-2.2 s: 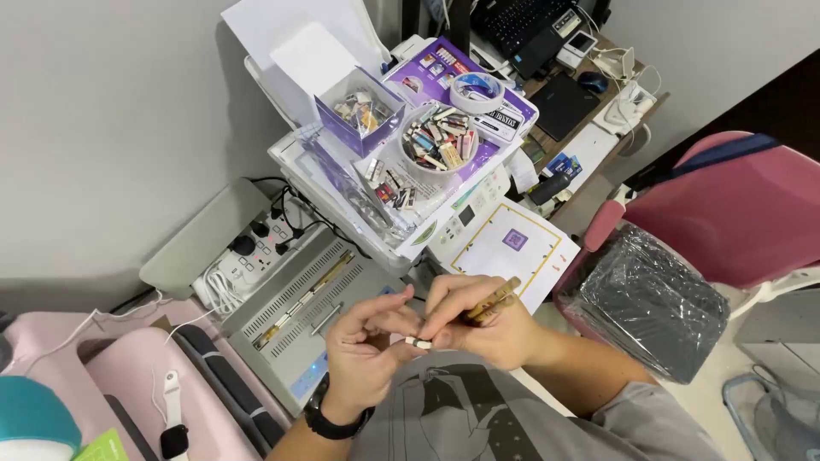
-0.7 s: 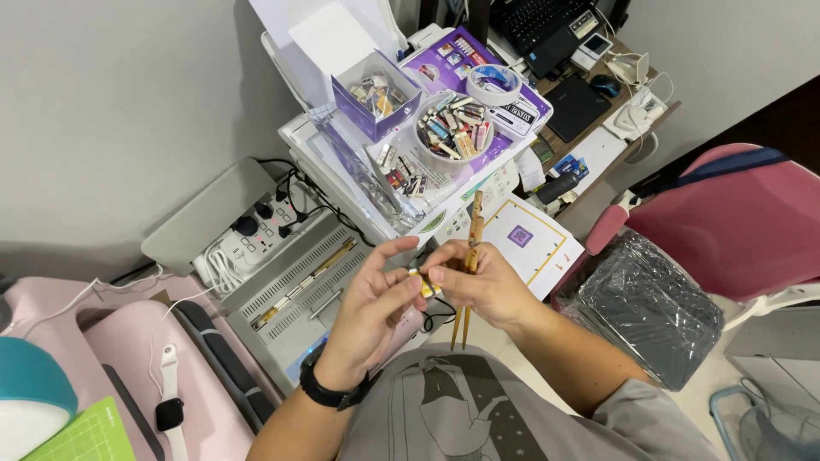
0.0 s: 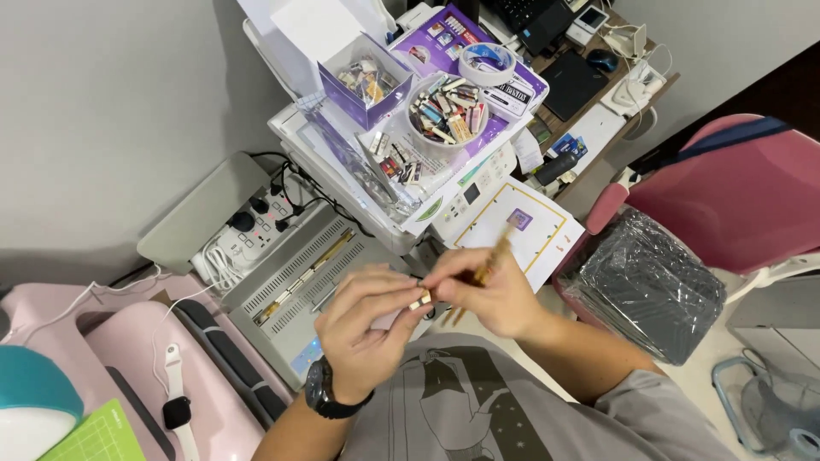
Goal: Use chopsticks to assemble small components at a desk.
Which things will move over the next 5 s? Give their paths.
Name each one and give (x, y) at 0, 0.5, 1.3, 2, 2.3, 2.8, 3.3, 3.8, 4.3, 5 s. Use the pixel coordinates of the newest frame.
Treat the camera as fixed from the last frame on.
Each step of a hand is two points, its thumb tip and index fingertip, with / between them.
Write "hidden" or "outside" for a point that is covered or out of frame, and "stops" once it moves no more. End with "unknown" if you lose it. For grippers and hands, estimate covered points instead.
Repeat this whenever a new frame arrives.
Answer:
pair of wooden chopsticks: (480, 275) (508, 334) (506, 339) (517, 337) (510, 333) (507, 343) (495, 331) (499, 354) (491, 369) (476, 383)
yellow miniature books: (422, 298) (442, 335) (450, 351) (458, 362) (457, 361) (455, 363) (442, 357) (445, 379) (429, 384) (419, 399)
left hand: (430, 305)/(418, 296) (454, 342)/(432, 333) (463, 365)/(442, 348) (453, 364)/(446, 361) (443, 376)/(446, 366) (440, 368)/(442, 365) (435, 369)/(431, 356) (432, 382)/(435, 379) (426, 385)/(420, 376) (410, 404)/(409, 392)
right hand: (437, 288)/(428, 282) (461, 329)/(456, 326) (458, 340)/(464, 339) (472, 361)/(460, 349) (473, 350)/(455, 344) (472, 350)/(452, 343) (454, 347)/(440, 341) (459, 366)/(443, 358) (443, 378)/(434, 366) (438, 394)/(424, 379)

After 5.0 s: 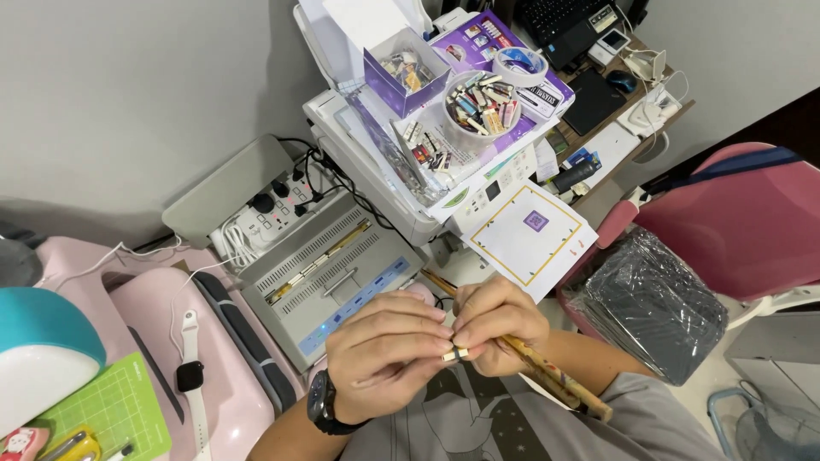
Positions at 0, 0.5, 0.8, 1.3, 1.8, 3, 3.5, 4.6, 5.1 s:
pair of wooden chopsticks: (510, 342) (497, 345) (492, 343) (481, 323) (452, 290) (402, 296) (410, 278) (362, 244) (379, 248)
yellow miniature books: (455, 352) (441, 358) (440, 357) (417, 335) (387, 301) (373, 300) (368, 282) stops
left hand: (448, 355)/(447, 343) (438, 365)/(431, 349) (439, 367)/(430, 354) (418, 349)/(421, 349) (386, 324)/(372, 302) (373, 308)/(372, 308) (366, 284)/(365, 288) (330, 267)/(319, 243) (364, 238)/(362, 233)
right hand: (472, 350)/(459, 337) (457, 355)/(446, 343) (451, 352)/(441, 340) (457, 328)/(421, 302) (395, 306)/(394, 292) (383, 301)/(380, 298) (404, 284)/(406, 281) (359, 245)/(355, 249) (347, 253)/(349, 249)

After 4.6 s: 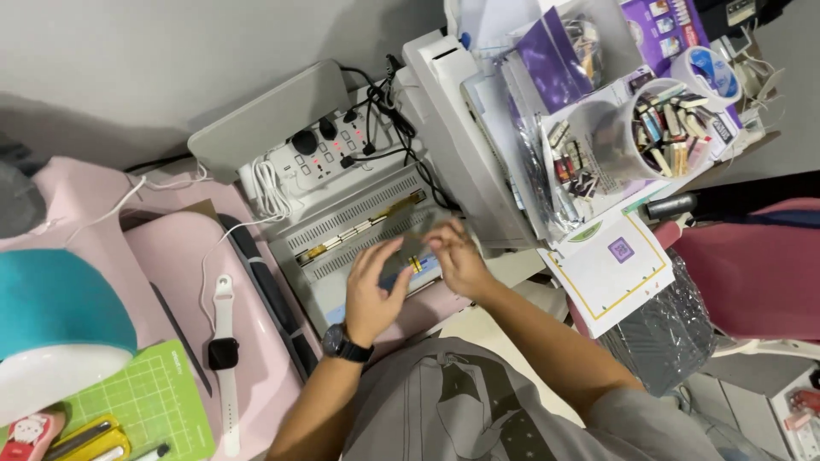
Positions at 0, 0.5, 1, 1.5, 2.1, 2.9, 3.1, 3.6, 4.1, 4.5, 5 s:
pair of wooden chopsticks: (436, 238) (443, 238) (450, 238) (430, 240) (430, 240) (416, 229) (411, 225) (405, 212) (401, 208) (400, 205) (387, 221)
left hand: (406, 268)/(401, 238) (439, 231)/(436, 223) (456, 251)/(456, 244) (454, 260)/(459, 254) (450, 258)/(460, 258) (440, 271)/(450, 261) (422, 299)/(430, 294) (390, 308)/(401, 302) stops
right hand: (433, 239)/(425, 241) (409, 237)/(409, 232) (428, 244)/(434, 232) (427, 253)/(430, 240) (428, 259)/(427, 248) (424, 261)/(428, 256) (407, 226)/(406, 222) (398, 201)/(400, 210) (397, 197)/(398, 207) (396, 194)/(398, 205) (379, 230)/(384, 230)

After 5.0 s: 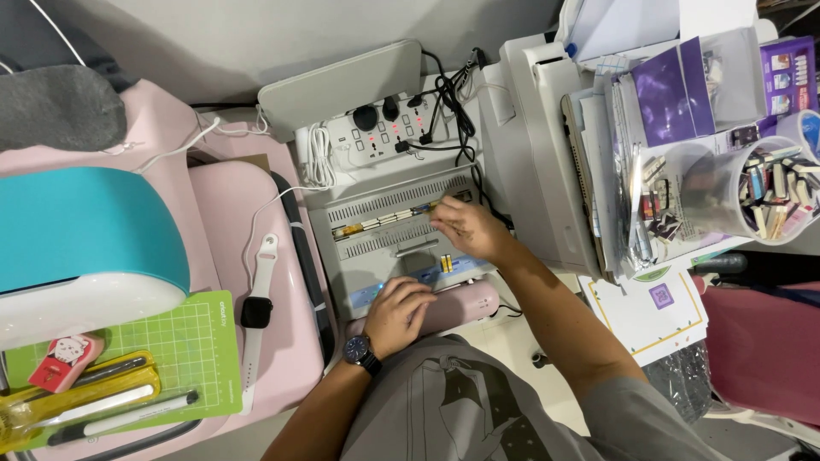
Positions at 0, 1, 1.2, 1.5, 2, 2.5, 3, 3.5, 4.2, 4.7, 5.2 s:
pair of wooden chopsticks: (442, 215) (436, 227) (435, 227) (445, 228) (465, 287) (496, 285) (589, 370) outside outside outside outside
blue miniature books: (420, 209) (420, 210) (422, 209) (426, 206) (421, 241) (404, 245) (442, 278) (522, 402) (603, 435) (603, 408) (610, 403)
left hand: (425, 301)/(435, 298) (423, 302)/(432, 298) (423, 300)/(432, 298) (424, 300)/(434, 296) (423, 249)/(414, 229) (417, 250)/(413, 248) (467, 300)/(468, 286) outside outside outside outside
right hand: (432, 223)/(437, 224) (436, 241)/(446, 244) (436, 241)/(445, 243) (446, 248)/(450, 248) (463, 304)/(453, 295) (510, 310)/(497, 296) (628, 375)/(571, 361) outside outside outside outside

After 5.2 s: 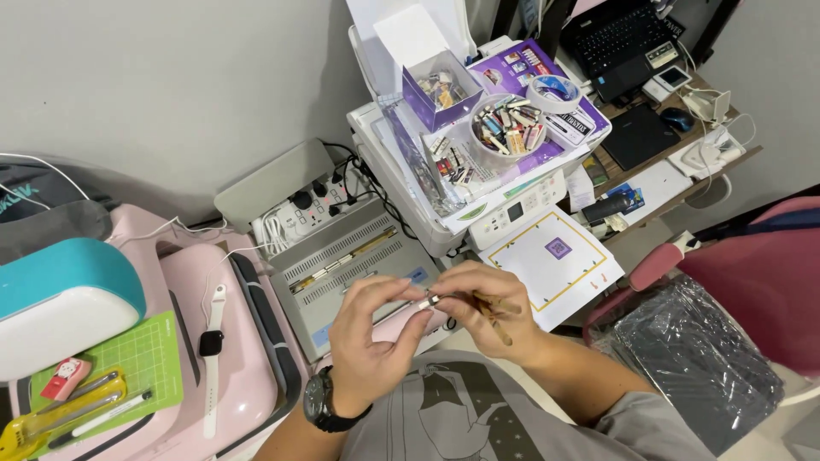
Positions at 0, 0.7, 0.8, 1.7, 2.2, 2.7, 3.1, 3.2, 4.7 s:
pair of wooden chopsticks: (484, 309) (485, 316) (484, 321) (479, 310) (486, 313) (483, 306) (482, 315) (479, 317) (463, 333)
blue miniature books: (428, 300) (439, 321) (438, 327) (428, 328) (424, 315) (422, 317) (425, 323) (423, 325) (405, 344)
left hand: (425, 309)/(408, 284) (433, 325)/(430, 317) (436, 329)/(431, 324) (429, 333)/(427, 324) (416, 319)/(420, 314) (411, 323)/(418, 324) (417, 324)/(419, 321) (417, 323)/(415, 320) (406, 349)/(400, 335)
right hand: (441, 304)/(435, 289) (451, 318)/(443, 312) (448, 324)/(443, 316) (441, 323)/(435, 318) (437, 320)/(429, 308) (456, 320)/(436, 317) (438, 326)/(433, 317) (438, 328)/(433, 319) (422, 337)/(424, 334)

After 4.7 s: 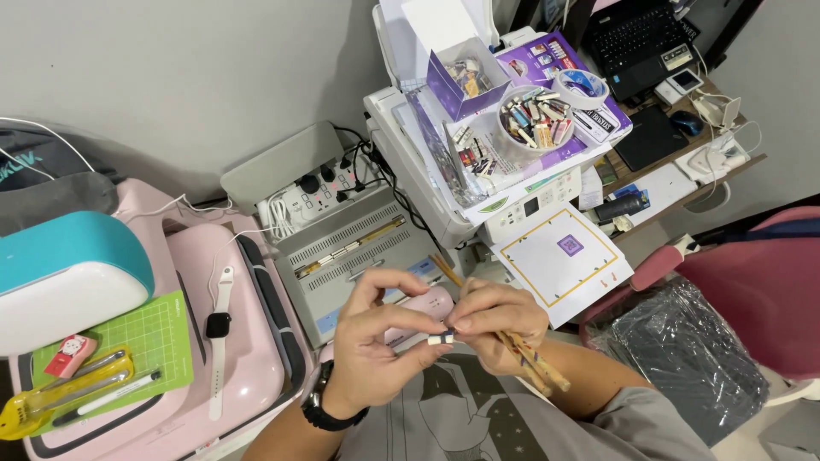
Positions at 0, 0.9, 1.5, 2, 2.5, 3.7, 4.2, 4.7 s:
pair of wooden chopsticks: (500, 328) (476, 325) (489, 336) (477, 334) (481, 325) (494, 311) (504, 322) (502, 319)
blue miniature books: (441, 337) (430, 346) (444, 355) (430, 350) (427, 327) (447, 316) (462, 319) (459, 317)
left hand: (443, 342)/(437, 327) (434, 343)/(429, 333) (452, 352)/(441, 345) (437, 348)/(424, 343) (438, 339)/(421, 322) (447, 317)/(443, 312) (467, 323)/(457, 318) (462, 317)/(456, 313)
right hand: (456, 331)/(460, 327) (447, 338)/(439, 333) (457, 339)/(450, 352) (453, 340)/(437, 333) (443, 330)/(437, 305) (454, 317)/(456, 301) (478, 321)/(473, 314) (474, 316)/(468, 311)

